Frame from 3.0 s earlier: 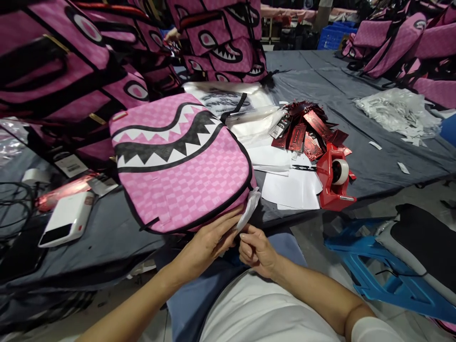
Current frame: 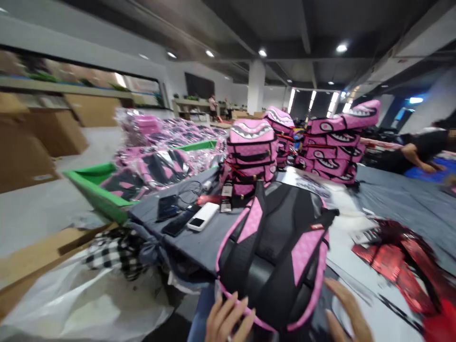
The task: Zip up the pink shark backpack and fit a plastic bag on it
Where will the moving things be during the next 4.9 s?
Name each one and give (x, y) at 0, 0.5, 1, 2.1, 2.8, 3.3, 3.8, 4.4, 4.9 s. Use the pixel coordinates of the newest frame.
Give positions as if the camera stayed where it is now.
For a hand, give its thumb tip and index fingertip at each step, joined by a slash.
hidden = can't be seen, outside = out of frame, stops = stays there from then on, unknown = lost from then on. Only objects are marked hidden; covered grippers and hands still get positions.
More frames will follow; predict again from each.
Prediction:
pink shark backpack: (276, 255) (275, 227) (273, 230) (273, 230) (271, 231) (270, 231) stops
white tissue paper sheet: (385, 334) (385, 334) (365, 325) outside outside outside outside outside outside
white tissue handle wrap: hidden (245, 288) (245, 288) (245, 288) (239, 291) (243, 297) (243, 296) (240, 296) (240, 294)
left hand: (249, 321)/(258, 298) (256, 276)/(265, 260) outside (271, 341)/(267, 322) (291, 326)/(291, 337) (273, 320)/(270, 314) (276, 302)/(271, 295) (276, 302)/(272, 305) unknown
right hand: (323, 304)/(323, 278) (340, 313)/(348, 304) (353, 310)/(356, 327) outside (287, 293)/(298, 310) (283, 302)/(278, 290) (289, 291)/(286, 300) (277, 298)/(277, 312) (279, 313)/(276, 313)

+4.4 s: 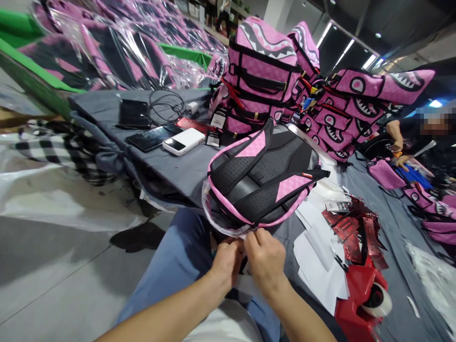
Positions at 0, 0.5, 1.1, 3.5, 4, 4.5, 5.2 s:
white tissue paper sheet: (246, 280) (248, 281) (251, 281) (264, 266) (260, 268) (264, 267) (263, 275)
right hand: (254, 234)/(250, 243) (252, 245)/(249, 244) (256, 236)/(251, 240) (338, 304)/(331, 319) (260, 238)/(260, 243) (267, 242)/(260, 246) (257, 240)/(257, 259)

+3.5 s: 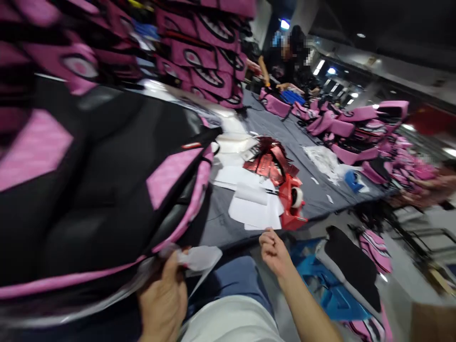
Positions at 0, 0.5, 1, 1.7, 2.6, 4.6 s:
pink shark backpack: (100, 185) (108, 191) (101, 187) (108, 186) (113, 178) (159, 192)
white tissue paper sheet: (198, 260) (191, 269) (194, 265) (194, 276) (186, 261) hidden
white tissue handle wrap: (78, 309) (73, 307) (69, 309) (73, 307) (31, 312) hidden
left hand: (178, 248)/(172, 248) (172, 251)/(169, 242) (167, 251)/(162, 244) (171, 249)/(165, 247) (131, 286)/(135, 278) (42, 94)/(22, 105)
right hand: (272, 224)/(274, 234) (171, 246)/(178, 248) (187, 240)/(180, 250) (161, 255)/(182, 265) (150, 259)/(152, 293) (158, 254)/(165, 244)

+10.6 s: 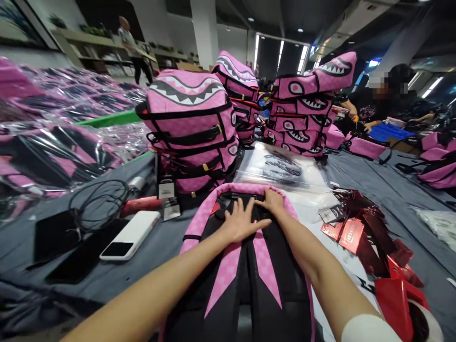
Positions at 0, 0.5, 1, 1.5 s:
pink shark backpack: (244, 271) (245, 255) (243, 246) (243, 246)
left hand: (261, 218)/(247, 196) (254, 218)/(248, 204) (256, 219)/(255, 207) (254, 221)/(257, 204)
right hand: (253, 199)/(263, 195) (272, 194)/(271, 185) (227, 193)/(224, 193) (228, 195)/(228, 191)

